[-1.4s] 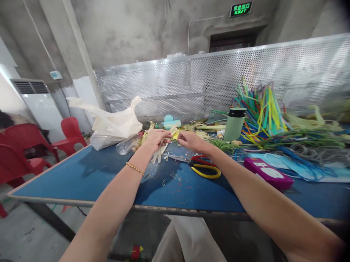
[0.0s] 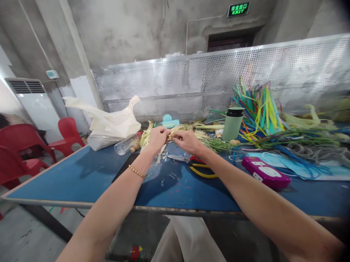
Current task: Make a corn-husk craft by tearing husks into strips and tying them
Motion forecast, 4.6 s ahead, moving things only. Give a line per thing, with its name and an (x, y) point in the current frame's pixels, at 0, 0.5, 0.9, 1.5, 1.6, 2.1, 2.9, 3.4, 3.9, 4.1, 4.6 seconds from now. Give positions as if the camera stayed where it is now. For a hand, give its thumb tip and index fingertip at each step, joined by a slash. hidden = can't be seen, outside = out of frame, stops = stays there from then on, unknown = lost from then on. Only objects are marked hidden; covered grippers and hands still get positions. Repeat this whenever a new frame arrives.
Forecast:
pale corn-husk strip bundle: (168, 138) (175, 137) (172, 137) (178, 138) (175, 140) (172, 138) (171, 137) (173, 135) stops
left hand: (171, 131)/(171, 135) (180, 139)/(179, 143) (174, 132)/(173, 136) (182, 137)/(181, 141) (180, 134)/(178, 138) (176, 134)/(173, 136) (176, 131)/(176, 131) (178, 130)/(176, 132) (177, 129)/(175, 131) (179, 131)/(178, 132) (177, 130)/(174, 132)
right hand: (174, 139)/(173, 143) (179, 132)/(180, 133) (177, 139)/(179, 142) (181, 135)/(183, 137) (179, 137)/(181, 139) (177, 140)/(177, 143) (197, 135)/(190, 133) (177, 133)/(179, 135) (174, 131)/(178, 134) (175, 132)/(179, 134) (175, 135)/(178, 136)

